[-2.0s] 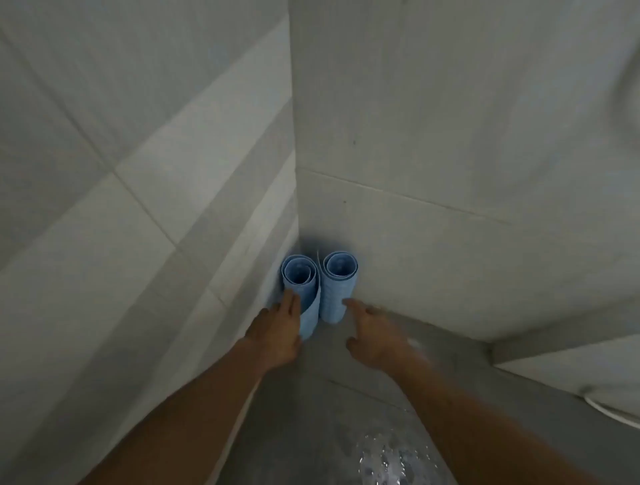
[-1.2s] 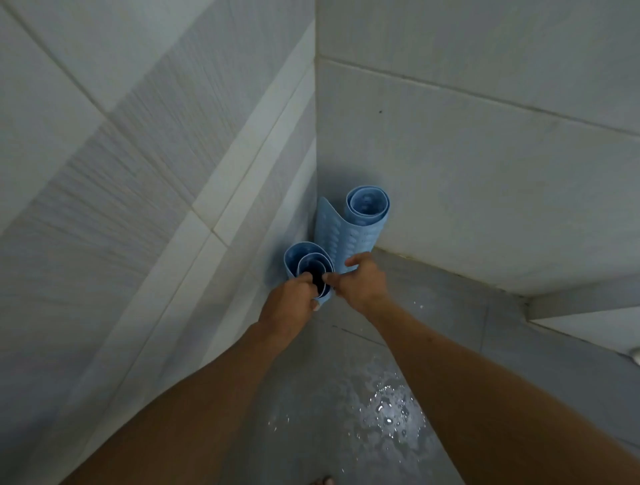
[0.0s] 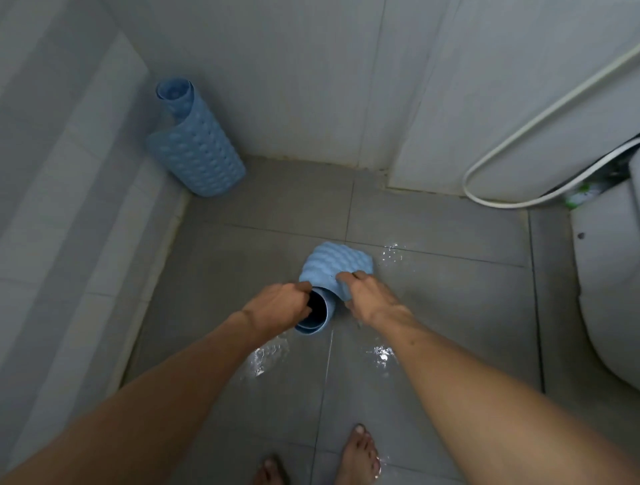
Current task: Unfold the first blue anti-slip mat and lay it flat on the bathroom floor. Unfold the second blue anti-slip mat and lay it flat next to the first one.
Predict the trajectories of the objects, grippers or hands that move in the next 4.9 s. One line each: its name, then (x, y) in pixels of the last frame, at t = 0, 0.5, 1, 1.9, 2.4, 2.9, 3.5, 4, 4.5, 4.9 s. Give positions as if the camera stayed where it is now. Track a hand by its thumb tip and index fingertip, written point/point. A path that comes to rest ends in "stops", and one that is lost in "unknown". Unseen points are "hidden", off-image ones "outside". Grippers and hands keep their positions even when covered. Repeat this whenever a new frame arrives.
blue anti-slip mat: (330, 280) (312, 283) (300, 272) (376, 268) (435, 302) (411, 271) (372, 327) (371, 323) (369, 316) (314, 363)
blue anti-slip mat: (195, 142) (195, 142) (195, 142) (195, 142) (195, 142) (195, 142) (195, 142) (195, 142) (195, 142) (240, 223)
left hand: (307, 302)/(301, 301) (304, 293)/(280, 303) (342, 283)/(317, 256) (236, 231)/(243, 219) (268, 239)/(271, 234) (272, 252)/(280, 242) (313, 318)/(314, 289) (336, 297)/(327, 271) (288, 285)/(277, 255) (247, 289)/(242, 257)
right hand: (353, 300)/(339, 274) (339, 290)/(331, 266) (337, 228)/(337, 231) (531, 274)/(513, 268) (551, 272)/(529, 265) (519, 284)/(501, 263) (440, 314)/(446, 301) (433, 304)/(446, 290) (408, 294)/(426, 276) (259, 283)/(264, 255)

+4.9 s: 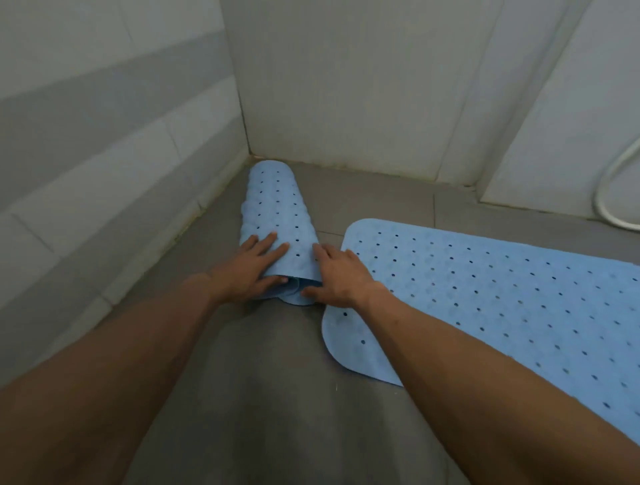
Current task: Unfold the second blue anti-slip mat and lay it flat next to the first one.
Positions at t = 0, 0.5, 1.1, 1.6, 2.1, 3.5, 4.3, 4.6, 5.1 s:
blue anti-slip mat: (277, 228) (288, 196) (391, 134) (568, 253) outside outside outside outside outside
left hand: (290, 280)/(285, 243) (266, 204)/(250, 177) (238, 178)/(236, 182) (442, 105)/(440, 102) (569, 100)/(575, 86) outside outside outside outside
right hand: (307, 287)/(318, 246) (278, 145)/(265, 131) outside outside outside outside outside outside outside

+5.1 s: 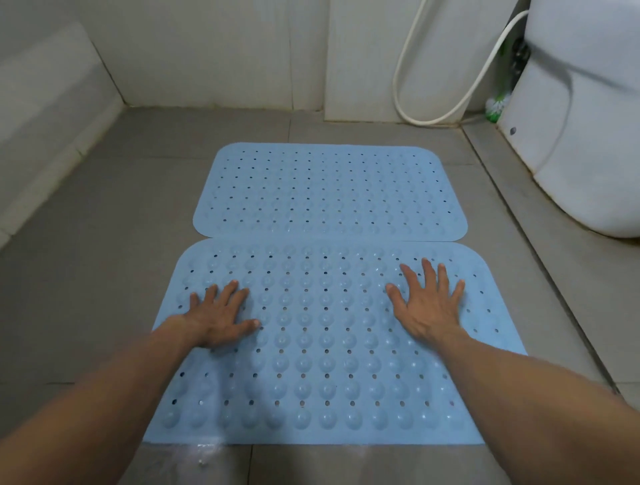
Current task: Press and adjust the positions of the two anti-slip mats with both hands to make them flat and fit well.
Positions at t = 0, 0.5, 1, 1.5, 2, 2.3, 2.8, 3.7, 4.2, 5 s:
blue anti-slip mat: (330, 332) (313, 319) stops
left hand: (258, 318)/(245, 288) (266, 222)/(253, 202) (256, 179)/(246, 164) (259, 166)/(248, 150) (260, 158)/(250, 156) (263, 154)/(250, 139) (263, 153)/(248, 139) (289, 148)/(274, 140) (374, 158)/(358, 145) (373, 159)/(357, 148)
right hand: (392, 284)/(406, 264) (338, 178)/(343, 163) (286, 182)/(290, 168) (277, 179)/(286, 177) (278, 154)/(288, 148) (276, 153)/(290, 141) (279, 153)/(293, 149) (323, 142)/(331, 138) (399, 159)/(406, 150) (398, 157)/(407, 155)

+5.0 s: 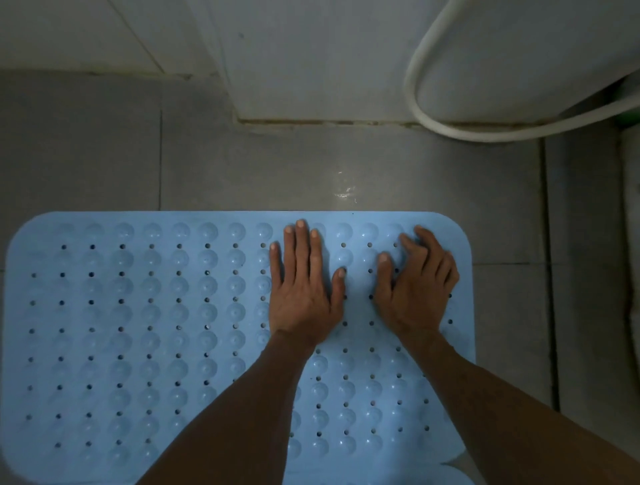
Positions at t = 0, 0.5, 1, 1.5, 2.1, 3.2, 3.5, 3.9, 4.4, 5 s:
left hand: (338, 269)/(309, 230) (336, 260)/(306, 229) (290, 299)/(272, 256) (60, 463)/(29, 407) (107, 365)/(70, 334) (284, 370)/(257, 334) (340, 355)/(314, 317) (346, 356)/(318, 316) (330, 374)/(309, 329) (301, 441)/(287, 386)
right hand: (389, 254)/(411, 238) (394, 254)/(415, 238) (386, 264)/(408, 246) (152, 441)/(196, 372) (152, 366)/(178, 335) (344, 378)/(358, 346) (383, 357)/(398, 330) (377, 354)/(405, 321) (376, 358)/(400, 321) (341, 430)/(385, 387)

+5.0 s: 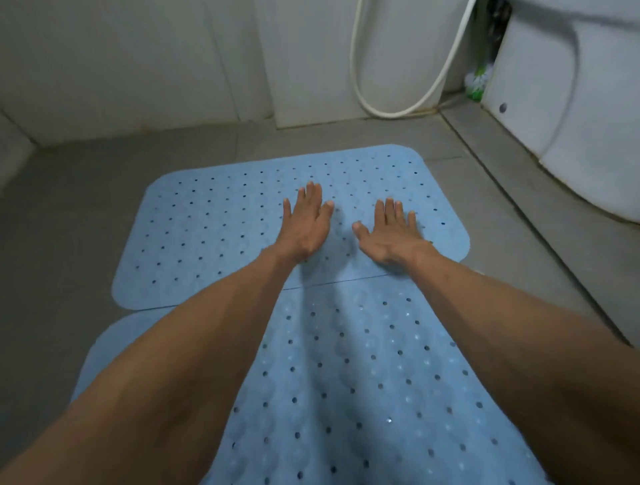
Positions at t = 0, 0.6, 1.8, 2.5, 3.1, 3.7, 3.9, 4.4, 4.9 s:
left hand: (329, 204)/(316, 187) (172, 340)/(156, 310) (185, 338)/(163, 309) (392, 305)/(357, 276) (396, 301)/(363, 270) (382, 318)/(356, 290) (284, 406)/(255, 368) (198, 443)/(169, 404) (209, 432)/(172, 388)
right hand: (359, 224)/(382, 202) (205, 346)/(234, 306) (203, 339)/(231, 304) (431, 308)/(437, 274) (425, 301)/(434, 271) (430, 301)/(438, 271) (397, 333)/(420, 298) (224, 448)/(250, 391) (236, 427)/(264, 379)

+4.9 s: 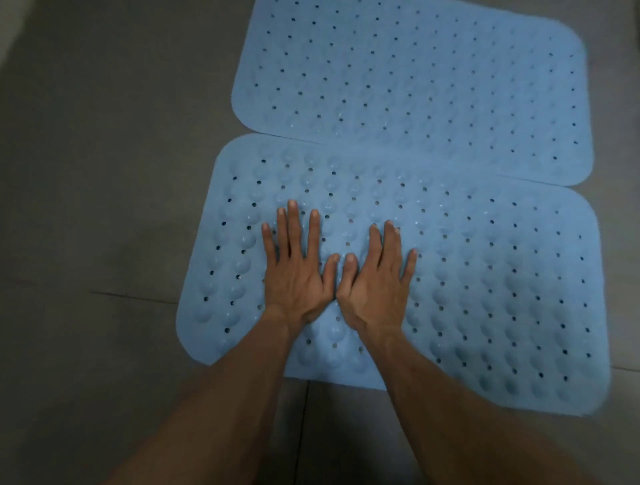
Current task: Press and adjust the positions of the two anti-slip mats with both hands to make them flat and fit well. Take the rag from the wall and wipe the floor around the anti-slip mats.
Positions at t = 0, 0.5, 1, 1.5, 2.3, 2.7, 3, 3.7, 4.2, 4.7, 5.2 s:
left hand: (334, 254)/(309, 212) (357, 290)/(329, 247) (530, 297)/(505, 252) (524, 297)/(503, 253) (418, 231)/(400, 186) (543, 104)/(436, 55) unknown
right hand: (353, 257)/(378, 231) (420, 300)/(439, 264) (566, 306)/(575, 279) (546, 300)/(564, 276) (518, 255)/(515, 231) outside/(613, 123) unknown

